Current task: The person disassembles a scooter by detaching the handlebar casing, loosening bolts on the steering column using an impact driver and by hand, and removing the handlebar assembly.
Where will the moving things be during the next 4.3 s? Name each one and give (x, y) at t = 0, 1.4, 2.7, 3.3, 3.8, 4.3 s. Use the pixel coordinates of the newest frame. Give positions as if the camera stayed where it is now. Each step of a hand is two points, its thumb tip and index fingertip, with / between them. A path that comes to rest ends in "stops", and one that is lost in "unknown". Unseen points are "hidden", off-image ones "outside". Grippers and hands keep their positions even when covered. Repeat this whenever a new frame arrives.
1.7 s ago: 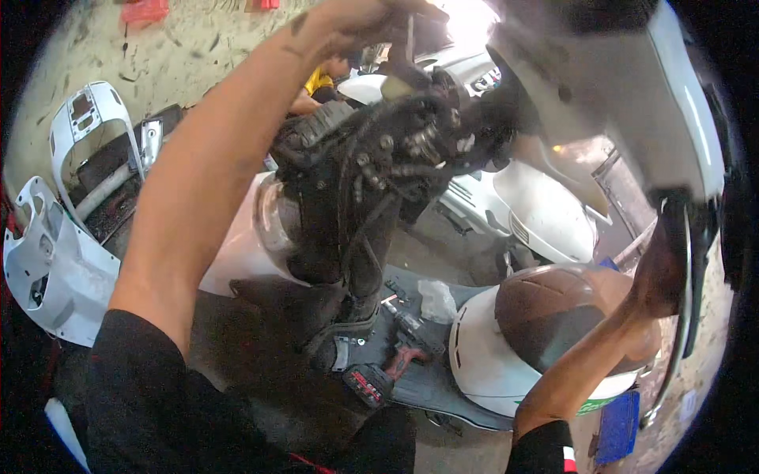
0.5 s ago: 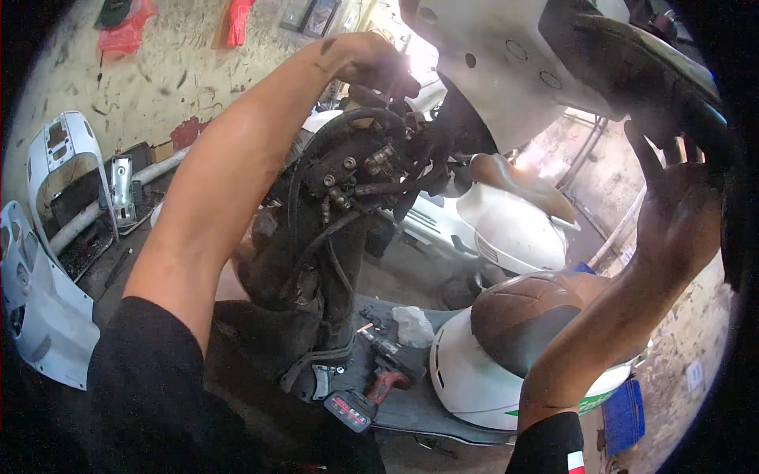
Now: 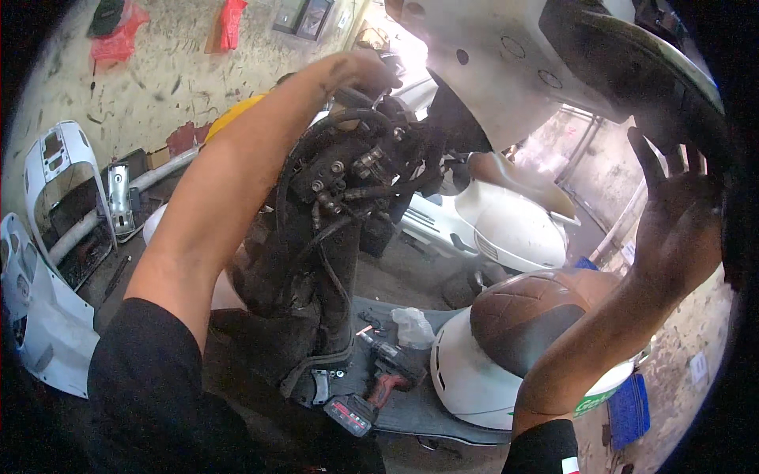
white scooter handlebar assembly with headlight and mirrors: (522, 59) hidden (481, 106) stops
black and red cordless impact driver: (381, 385) (379, 399) (418, 382) (453, 276) (459, 274) (461, 272)

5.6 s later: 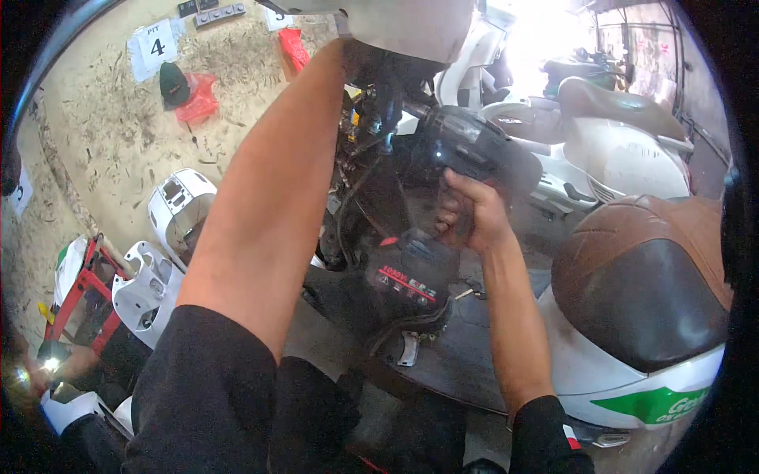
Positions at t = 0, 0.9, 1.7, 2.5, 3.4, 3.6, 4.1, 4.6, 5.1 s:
black and red cordless impact driver: (453, 196) (480, 204) (482, 350) (445, 381) stops
left hand: (407, 38)/(405, 43) (398, 46)/(396, 51) (389, 46)/(388, 52) (392, 48)/(391, 54) (394, 51)/(393, 58) (393, 53)/(392, 59) (376, 49)/(375, 56) (370, 56)/(369, 64) (367, 55)/(366, 64)
right hand: (453, 161)/(447, 178) (457, 169)/(445, 180) (474, 330)/(471, 337) (476, 309)/(482, 304) (409, 106)/(411, 119) (408, 101)/(408, 111) (407, 96)/(409, 101) (415, 92)/(416, 101) (407, 102)/(414, 110)

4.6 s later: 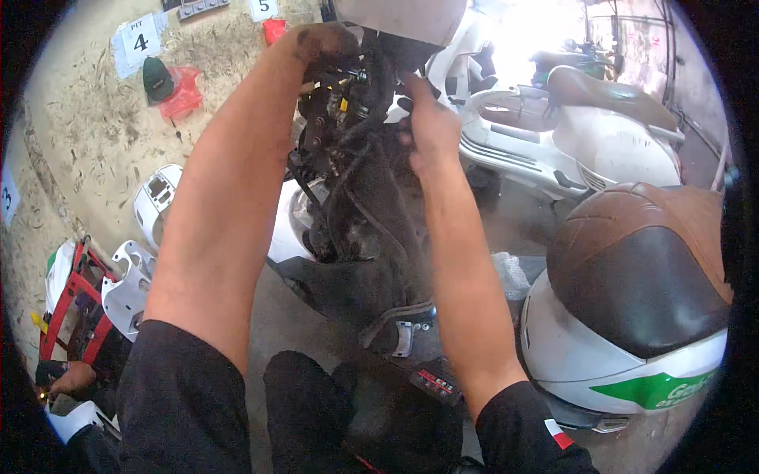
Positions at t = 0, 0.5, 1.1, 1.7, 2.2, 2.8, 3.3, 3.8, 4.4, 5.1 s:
silver socket wrench: hidden hidden hidden hidden (206, 124) (441, 306) (447, 307) stops
left hand: (358, 43)/(357, 52) (355, 43)/(354, 51) (361, 50)/(360, 58) (350, 39)/(350, 45) (215, 153)/(223, 157) (430, 326)/(425, 312) (314, 52)/(316, 35) (348, 84)/(353, 74) (346, 72)/(353, 68) (340, 63)/(340, 69)
right hand: (406, 79)/(406, 88) (397, 90)/(405, 98) (434, 110)/(420, 113) (392, 91)/(407, 89) (485, 262)/(481, 258) (441, 327)/(446, 326) (400, 120)/(400, 120) (394, 90)/(392, 94) (391, 95)/(393, 98) (461, 314)/(464, 303)

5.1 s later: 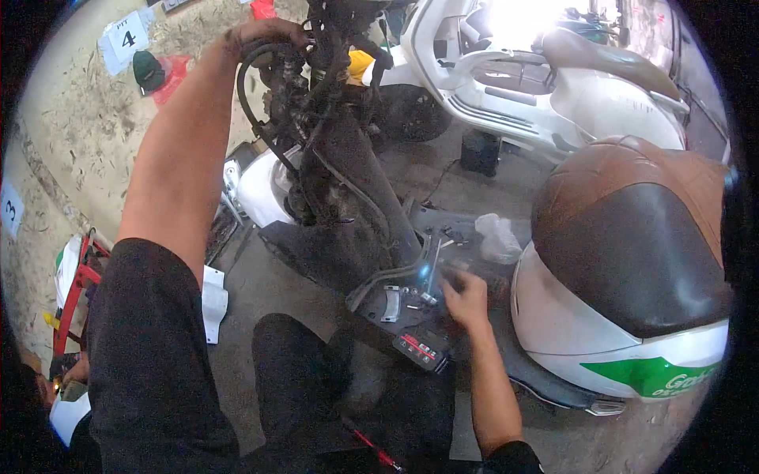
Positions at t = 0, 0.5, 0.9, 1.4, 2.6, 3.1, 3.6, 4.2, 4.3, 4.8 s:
white scooter handlebar assembly with headlight and mirrors: outside outside outside outside outside outside outside (415, 19) (398, 15) outside
left hand: (298, 39)/(301, 44) (277, 45)/(285, 43) (281, 40)/(289, 41) (257, 66)/(258, 63) (407, 287)/(400, 274) (268, 163)/(248, 150) outside (248, 105)/(271, 60) (243, 127)/(274, 64) (232, 27)/(299, 22)
right hand: (443, 277)/(446, 266) (438, 291)/(441, 283) (439, 292)/(442, 285) (440, 291)/(444, 285) (438, 296)/(441, 289) (441, 289)/(447, 280) (684, 132)/(651, 78) unknown

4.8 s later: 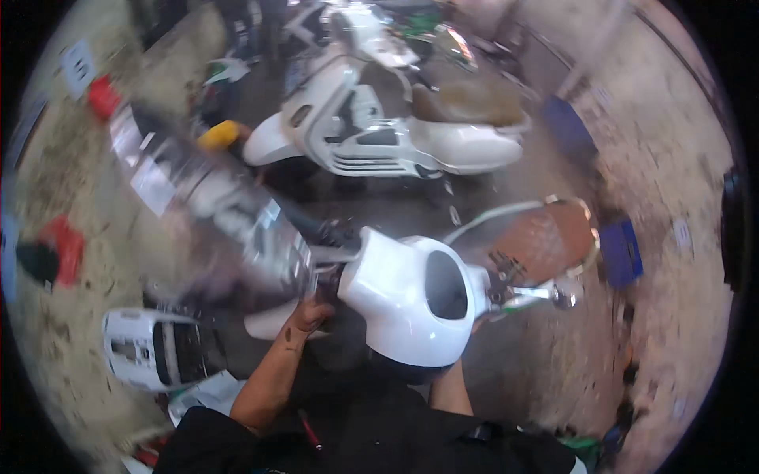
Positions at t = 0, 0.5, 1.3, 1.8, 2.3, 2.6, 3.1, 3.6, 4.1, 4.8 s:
white scooter handlebar assembly with headlight and mirrors: (415, 302) (403, 296) (443, 277) (455, 255) (488, 286) (491, 281) (454, 277) (439, 286) (429, 285) (446, 277)
left hand: (339, 307)/(336, 258) (332, 220)/(362, 219) (420, 195)/(424, 190) (442, 170)/(450, 182) (514, 203)/(510, 211) (498, 199)/(495, 209) (447, 216)/(438, 226) (425, 229)/(419, 238) (418, 227)/(413, 238) (293, 244)/(290, 242)

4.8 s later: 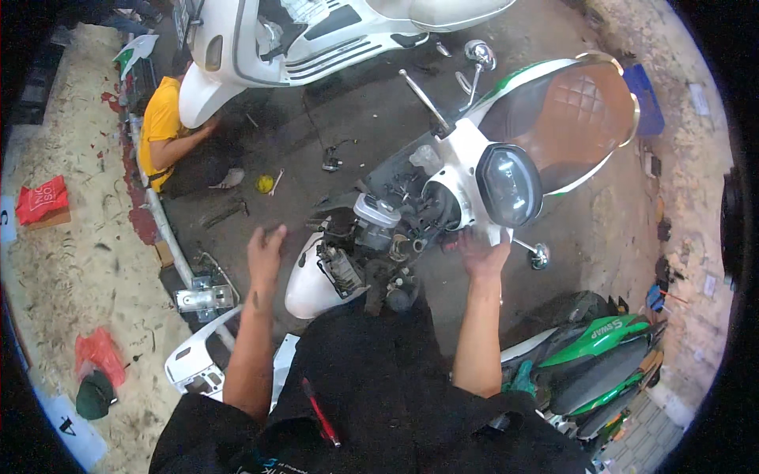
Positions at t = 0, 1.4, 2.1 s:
left hand: (286, 223)/(283, 217) (372, 205)/(369, 184) (289, 306)/(286, 299)
right hand: (505, 224)/(483, 218) (393, 193)/(402, 189) (466, 280)/(464, 280)

